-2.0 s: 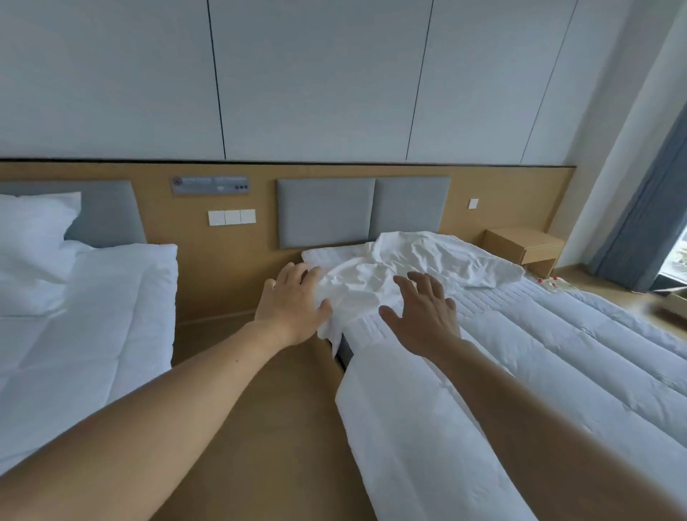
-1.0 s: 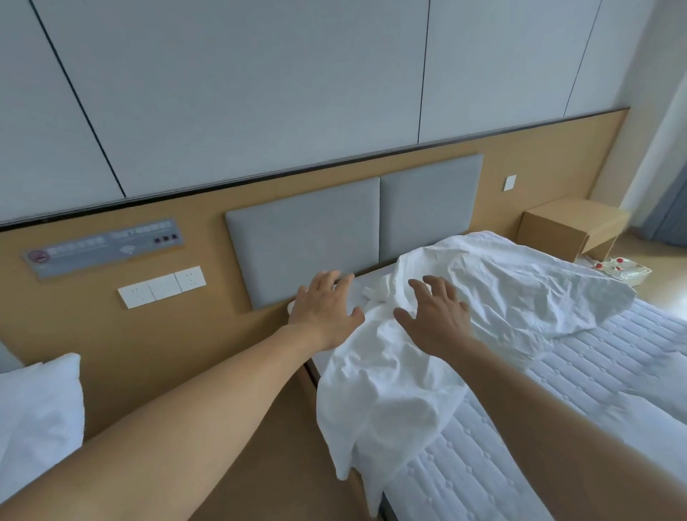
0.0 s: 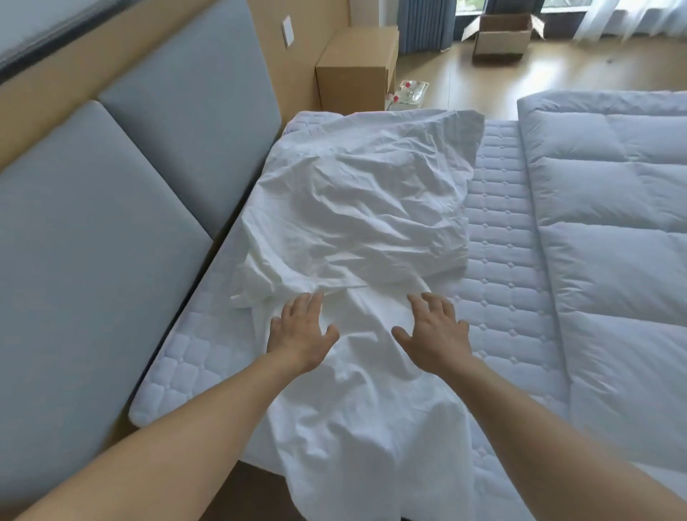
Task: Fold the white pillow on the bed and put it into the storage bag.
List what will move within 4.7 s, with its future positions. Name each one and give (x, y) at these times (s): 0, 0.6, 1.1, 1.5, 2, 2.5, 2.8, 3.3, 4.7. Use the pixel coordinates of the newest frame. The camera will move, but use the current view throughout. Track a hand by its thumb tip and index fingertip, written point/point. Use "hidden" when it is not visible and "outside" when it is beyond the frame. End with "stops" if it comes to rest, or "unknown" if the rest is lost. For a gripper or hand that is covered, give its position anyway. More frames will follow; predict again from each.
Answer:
white fabric pillow cover: (363, 263) (351, 279) (349, 273) (350, 270) (343, 196) (365, 250) (366, 254) (364, 261) (357, 319)
left hand: (331, 321)/(315, 290) (318, 331)/(274, 310) (301, 331)/(260, 322) (314, 311)/(304, 311) (310, 170)/(285, 182) (330, 354)/(316, 356) (327, 270)/(318, 272) (332, 263)/(307, 257) (341, 353)/(296, 327)
right hand: (396, 324)/(412, 293) (387, 346)/(430, 310) (387, 341)/(390, 341) (381, 338)/(388, 334) (359, 140)/(369, 181) (396, 360)/(399, 379) (384, 289)/(415, 275) (382, 282)/(408, 277) (360, 371)/(415, 343)

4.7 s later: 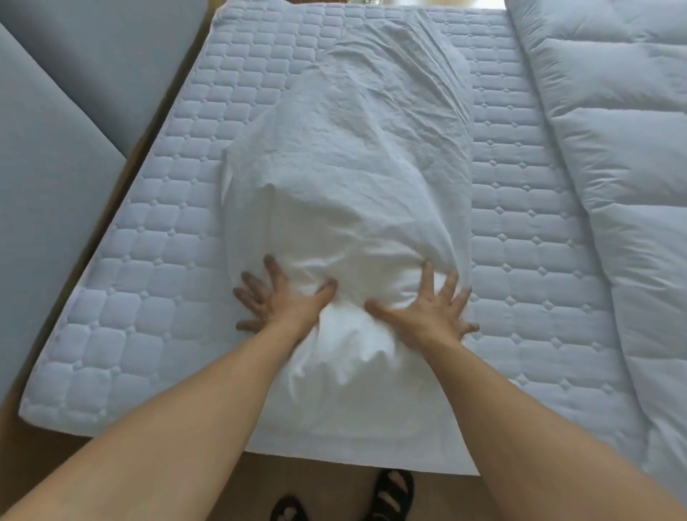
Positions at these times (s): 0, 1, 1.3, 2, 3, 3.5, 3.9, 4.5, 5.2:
white fabric pillow cover: (354, 231) (366, 251) (360, 241) (369, 192) (369, 191) (372, 244) (364, 279) (366, 288) (373, 259)
left hand: (334, 283)/(265, 257) (315, 319)/(284, 311) (340, 324)/(315, 254) (345, 192)/(318, 172) (333, 146)/(318, 152) (263, 196)/(267, 245) (276, 387)/(241, 373) (340, 357)/(306, 308) (361, 252)/(330, 219)
right hand: (364, 302)/(431, 260) (414, 338)/(458, 319) (405, 323)/(459, 288) (390, 199)/(428, 174) (409, 157)/(415, 151) (458, 239)/(474, 245) (449, 398)/(491, 387) (366, 376)/(412, 326) (380, 269)/(423, 233)

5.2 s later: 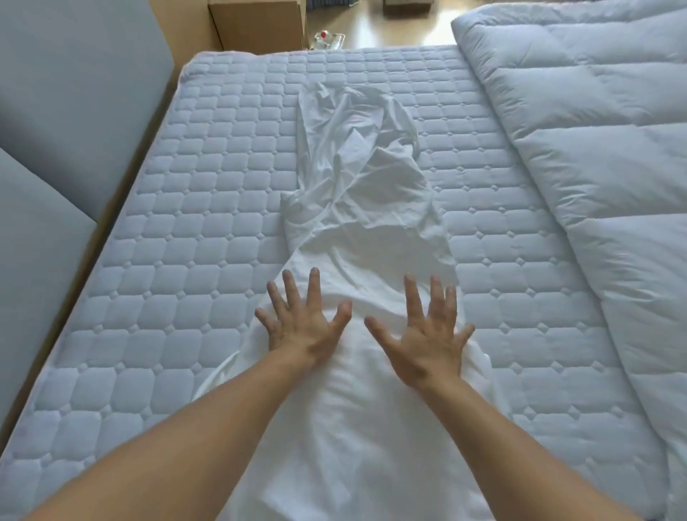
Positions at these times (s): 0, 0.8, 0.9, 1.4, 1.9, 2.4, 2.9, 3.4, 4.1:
white fabric pillow cover: (360, 306) (362, 248) (364, 251) (376, 292) (358, 460) (354, 432) (353, 394) (345, 350) (333, 342)
left hand: (347, 299)/(312, 266) (350, 231)/(291, 218) (348, 227)/(310, 225) (346, 198)/(339, 215) (295, 505)/outside (332, 380)/(305, 340) (335, 401)/(302, 366) (288, 267)/(252, 262) (279, 231)/(283, 233)
right hand: (368, 317)/(408, 273) (372, 243)/(428, 209) (377, 238)/(433, 209) (408, 179)/(414, 199) (426, 481)/(448, 496) (379, 392)/(388, 340) (373, 402)/(398, 358) (356, 269)/(395, 233) (369, 243)/(381, 238)

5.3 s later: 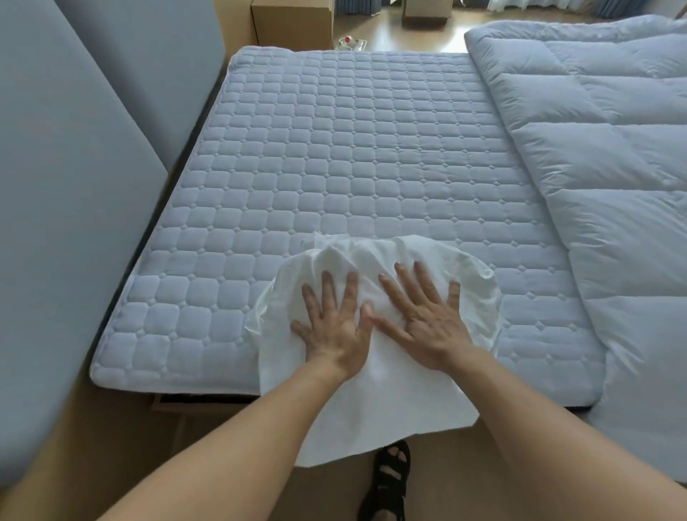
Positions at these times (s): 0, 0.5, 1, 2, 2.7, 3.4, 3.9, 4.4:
white fabric pillow cover: (370, 344) (374, 333) (383, 322) (396, 265) (385, 266) (388, 255) (394, 247) (390, 256)
left hand: (367, 301)/(351, 271) (349, 295)/(297, 282) (353, 278)/(331, 270) (373, 215)/(337, 219) (377, 222)/(328, 234) (390, 224)/(364, 209) (401, 226)/(365, 208) (392, 241)/(359, 208)
right hand: (378, 316)/(384, 271) (394, 296)/(438, 263) (396, 282)/(407, 263) (395, 241)/(429, 214) (388, 231)/(411, 219) (401, 244)/(429, 226) (404, 239)/(441, 204) (401, 240)/(428, 219)

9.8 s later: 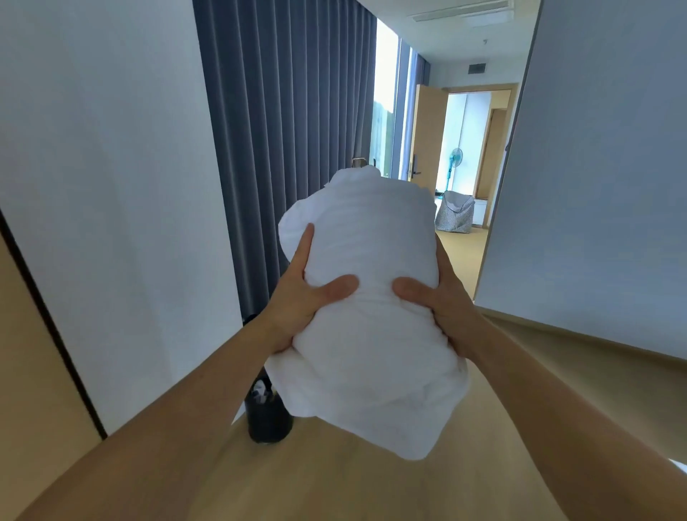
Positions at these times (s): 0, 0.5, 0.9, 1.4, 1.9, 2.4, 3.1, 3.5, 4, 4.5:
white fabric pillow cover: (369, 312) (412, 233) (420, 205) (448, 190) (432, 183) (427, 176) (426, 169) (434, 166) (445, 163) (449, 160)
left hand: (355, 279)/(312, 221) (407, 210)/(374, 183) (416, 188)/(394, 171) (446, 177)/(430, 165) (430, 173)/(417, 164) (425, 167)/(415, 160) (424, 162)/(416, 156) (433, 160)/(428, 154) (444, 158)/(439, 152) (448, 155)/(444, 149)
right hand: (390, 282)/(416, 225) (426, 215)/(439, 188) (430, 193)/(443, 174) (457, 180)/(465, 166) (438, 174)/(445, 163) (432, 168)/(439, 160) (429, 164)/(435, 156) (438, 161)/(445, 155) (448, 159)/(454, 153) (452, 155)/(458, 150)

